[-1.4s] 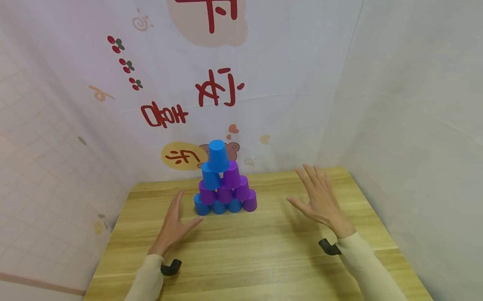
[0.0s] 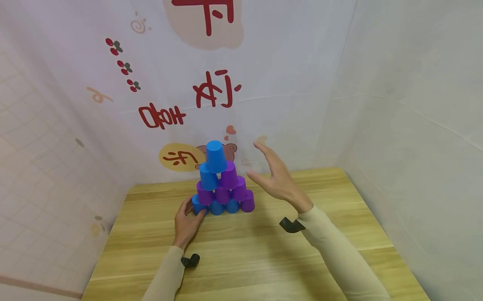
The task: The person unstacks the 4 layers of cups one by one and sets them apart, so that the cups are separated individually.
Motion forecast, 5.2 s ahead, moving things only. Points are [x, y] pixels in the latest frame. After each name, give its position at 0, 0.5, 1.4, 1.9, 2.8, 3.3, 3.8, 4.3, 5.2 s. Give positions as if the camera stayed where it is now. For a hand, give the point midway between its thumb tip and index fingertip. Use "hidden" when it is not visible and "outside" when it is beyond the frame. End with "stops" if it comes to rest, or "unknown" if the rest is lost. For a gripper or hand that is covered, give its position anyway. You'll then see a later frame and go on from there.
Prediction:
blue plastic cup: [216, 156] [216, 156] [216, 156] [215, 157] [222, 154] [251, 151] [276, 158] [287, 172] [278, 195]
right hand: [250, 158] [233, 154] [215, 149] [214, 151] [223, 147] [255, 145] [281, 153] [291, 168] [280, 191]

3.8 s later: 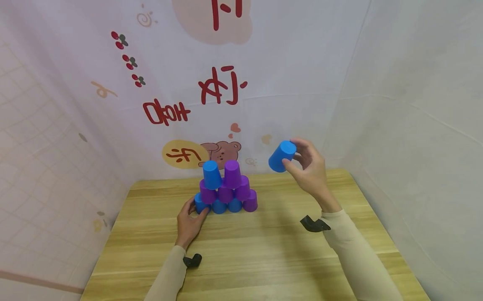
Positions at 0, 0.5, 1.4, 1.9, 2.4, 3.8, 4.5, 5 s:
blue plastic cup: [282, 156] [292, 171] [282, 194] stops
right hand: [288, 151] [296, 167] [284, 190] [283, 193] [283, 193] [268, 171] [241, 168] [231, 167]

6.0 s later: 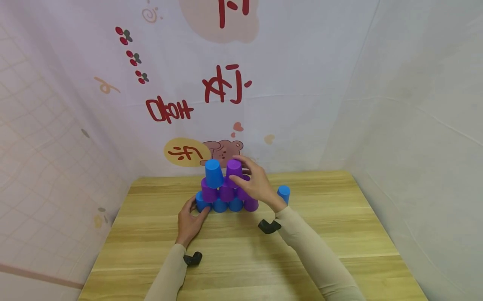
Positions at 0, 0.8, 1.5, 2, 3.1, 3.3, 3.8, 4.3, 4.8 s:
purple plastic cup: [234, 173] [236, 170] [257, 170] [279, 171] [303, 180] [303, 181] [301, 189] [299, 194] [298, 195]
right hand: [231, 168] [233, 165] [256, 166] [279, 166] [306, 175] [305, 177] [303, 185] [301, 189] [298, 192]

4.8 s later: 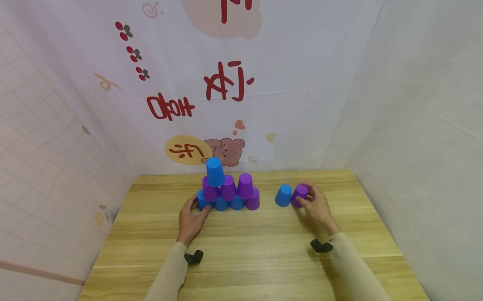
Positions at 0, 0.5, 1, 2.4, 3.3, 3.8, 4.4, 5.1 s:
right hand: [301, 192] [301, 192] [300, 193] [291, 176] [249, 166] [227, 167] [217, 166] [213, 166]

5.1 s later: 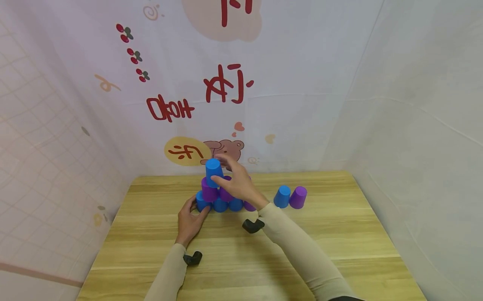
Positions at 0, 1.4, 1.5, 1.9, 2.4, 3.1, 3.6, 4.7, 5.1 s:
blue plastic cup: [214, 172] [224, 172] [226, 172] [239, 174] [254, 173] [272, 173] [289, 174] [323, 180] [319, 186]
right hand: [212, 167] [223, 168] [225, 168] [239, 170] [256, 169] [274, 170] [292, 170] [327, 176] [324, 183]

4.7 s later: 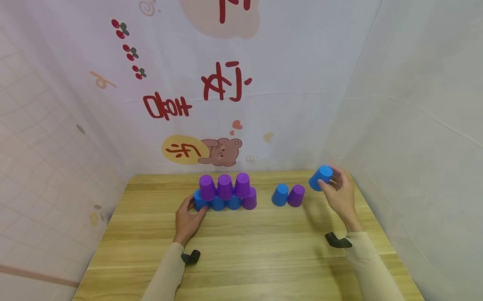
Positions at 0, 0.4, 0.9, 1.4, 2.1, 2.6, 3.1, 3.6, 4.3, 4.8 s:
blue plastic cup: [321, 178] [317, 185] [313, 193] [311, 197] stops
right hand: [325, 175] [322, 181] [318, 189] [316, 193] [316, 194] [317, 191] [312, 182] [291, 179] [260, 182] [245, 184]

